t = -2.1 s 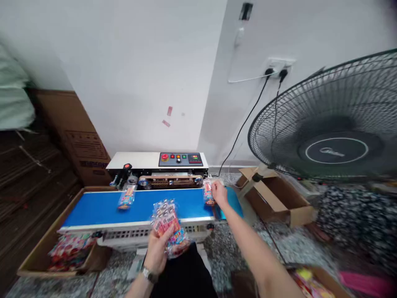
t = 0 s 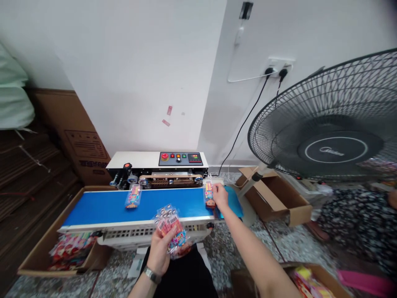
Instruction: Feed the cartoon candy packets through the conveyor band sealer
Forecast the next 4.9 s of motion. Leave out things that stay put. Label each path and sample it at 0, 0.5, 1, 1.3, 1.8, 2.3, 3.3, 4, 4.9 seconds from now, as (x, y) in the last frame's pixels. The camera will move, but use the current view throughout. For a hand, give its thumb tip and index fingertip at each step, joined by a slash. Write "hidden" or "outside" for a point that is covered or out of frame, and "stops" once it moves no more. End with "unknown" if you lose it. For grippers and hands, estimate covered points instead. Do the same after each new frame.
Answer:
cartoon candy packet: (209, 193) (176, 193) (176, 193) (176, 193) hidden hidden hidden hidden hidden
pink cartoon candy packet: hidden hidden (210, 189) (193, 191) (155, 195) (155, 195) hidden hidden hidden
cartoon candy packet: hidden hidden hidden hidden hidden hidden (196, 193) (144, 197) hidden
pink cartoon candy packet: hidden hidden hidden hidden hidden hidden hidden (209, 190) (143, 197)
left hand: (175, 227)/(174, 222) (176, 220)/(175, 214) (177, 225)/(175, 221) (177, 224)/(173, 216) (180, 226)/(178, 216) (179, 229)/(178, 221) (176, 223)/(173, 219) (173, 222)/(171, 215) (178, 221)/(178, 215)
right hand: (214, 186)/(212, 187) (180, 219)/(181, 214) (211, 185)/(211, 183) (196, 187)/(196, 183) (185, 207)/(181, 197) (183, 214)/(177, 210) (200, 189)/(201, 182) (212, 185)/(211, 188) (182, 215)/(176, 205)

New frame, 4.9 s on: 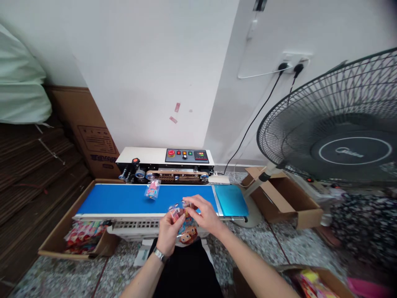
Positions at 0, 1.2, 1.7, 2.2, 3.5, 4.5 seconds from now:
cartoon candy packet: hidden (198, 190) (159, 191) (159, 191) hidden hidden
pink cartoon candy packet: hidden hidden (199, 205) (204, 189) hidden hidden
left hand: (185, 216)/(184, 210) (176, 211)/(178, 210) (175, 208)/(177, 202) (178, 216)/(181, 212) (216, 271)/(214, 258) (219, 279)/(216, 264)
right hand: (189, 210)/(182, 200) (199, 192)/(198, 185) (200, 202)/(199, 201) (207, 186)/(207, 182) outside outside

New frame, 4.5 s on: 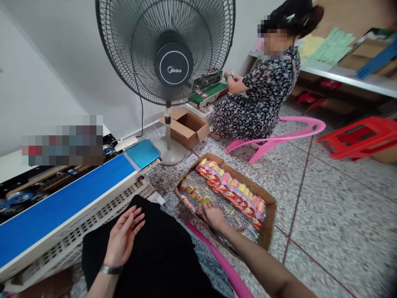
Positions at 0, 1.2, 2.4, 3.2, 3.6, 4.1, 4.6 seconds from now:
bunch of cartoon candy packets: (203, 207) (144, 205) (71, 212) (76, 218) (70, 213) stops
yellow cartoon candy packet: hidden hidden (107, 166) (125, 156) (101, 167) (24, 203) (24, 203)
yellow cartoon candy packet: hidden hidden hidden hidden hidden (88, 181) (102, 164)
left hand: (133, 214)/(134, 207) (145, 206)/(146, 196) (74, 212)/(76, 205) (70, 224)/(78, 215) (67, 218)/(72, 210) (71, 209)/(71, 203) (71, 212)/(74, 205)
right hand: (203, 215)/(203, 208) (141, 185)/(131, 176) (105, 157)/(111, 157) (128, 149)/(128, 150) (105, 160)/(104, 157) (99, 167)/(101, 169) (112, 155)/(112, 155)

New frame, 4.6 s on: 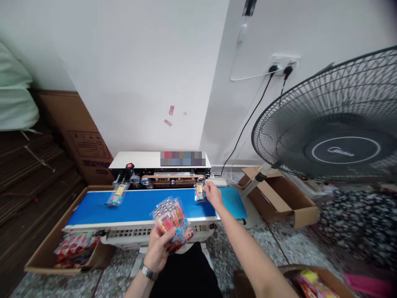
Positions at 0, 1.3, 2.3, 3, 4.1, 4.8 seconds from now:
yellow cartoon candy packet: (200, 192) (96, 196) hidden hidden hidden hidden
cartoon candy packet: hidden hidden (203, 191) (151, 196) hidden hidden
left hand: (176, 228)/(174, 218) (180, 229)/(177, 218) (178, 229)/(176, 219) (182, 229)/(178, 216) (178, 225)/(175, 216) (175, 220)/(175, 215)
right hand: (206, 186)/(204, 185) (185, 212)/(184, 211) (210, 183)/(208, 185) (185, 212)/(183, 211) (189, 202)/(186, 199) (183, 215)/(184, 215)

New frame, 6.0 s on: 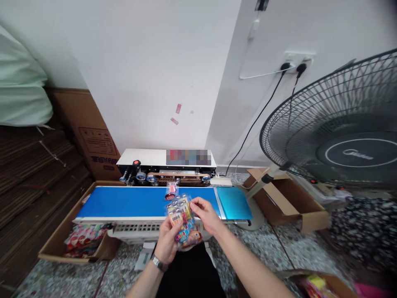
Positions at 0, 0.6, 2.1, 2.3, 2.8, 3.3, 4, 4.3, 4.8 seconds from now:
yellow cartoon candy packet: hidden (214, 193) (99, 192) hidden hidden hidden hidden hidden hidden
yellow cartoon candy packet: hidden hidden (205, 190) (191, 190) (191, 190) (191, 190) hidden hidden hidden
pink cartoon candy packet: hidden hidden hidden hidden (218, 194) (192, 191) (192, 191) (192, 191) hidden
yellow cartoon candy packet: hidden hidden hidden hidden hidden hidden (217, 192) (196, 192) (158, 193)
right hand: (191, 204)/(190, 207) (217, 184)/(216, 186) (211, 184)/(210, 180) (192, 201)/(189, 199) (225, 186)/(222, 188) (194, 201)/(192, 198) (222, 185)/(219, 186) (197, 194)/(195, 190) (201, 202)/(200, 202)

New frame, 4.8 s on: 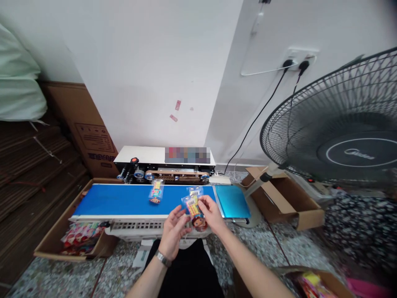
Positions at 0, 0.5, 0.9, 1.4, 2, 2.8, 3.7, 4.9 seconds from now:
yellow cartoon candy packet: (197, 205) (218, 197) (201, 191) (162, 192) (162, 192) hidden hidden hidden
pink and yellow cartoon candy packet: (192, 211) (181, 215) (181, 213) (210, 195) (191, 189) hidden hidden hidden
left hand: (184, 217)/(181, 207) (182, 217)/(180, 214) (182, 216)/(180, 213) (181, 216)/(179, 210) (169, 227)/(169, 221) (174, 277)/(169, 261) (213, 297)/(204, 267) (189, 224)/(187, 214)
right hand: (200, 201)/(199, 201) (221, 189)/(220, 191) (206, 188)/(206, 184) (207, 193)/(209, 191) (206, 193)/(206, 188) outside outside (214, 203)/(212, 201)

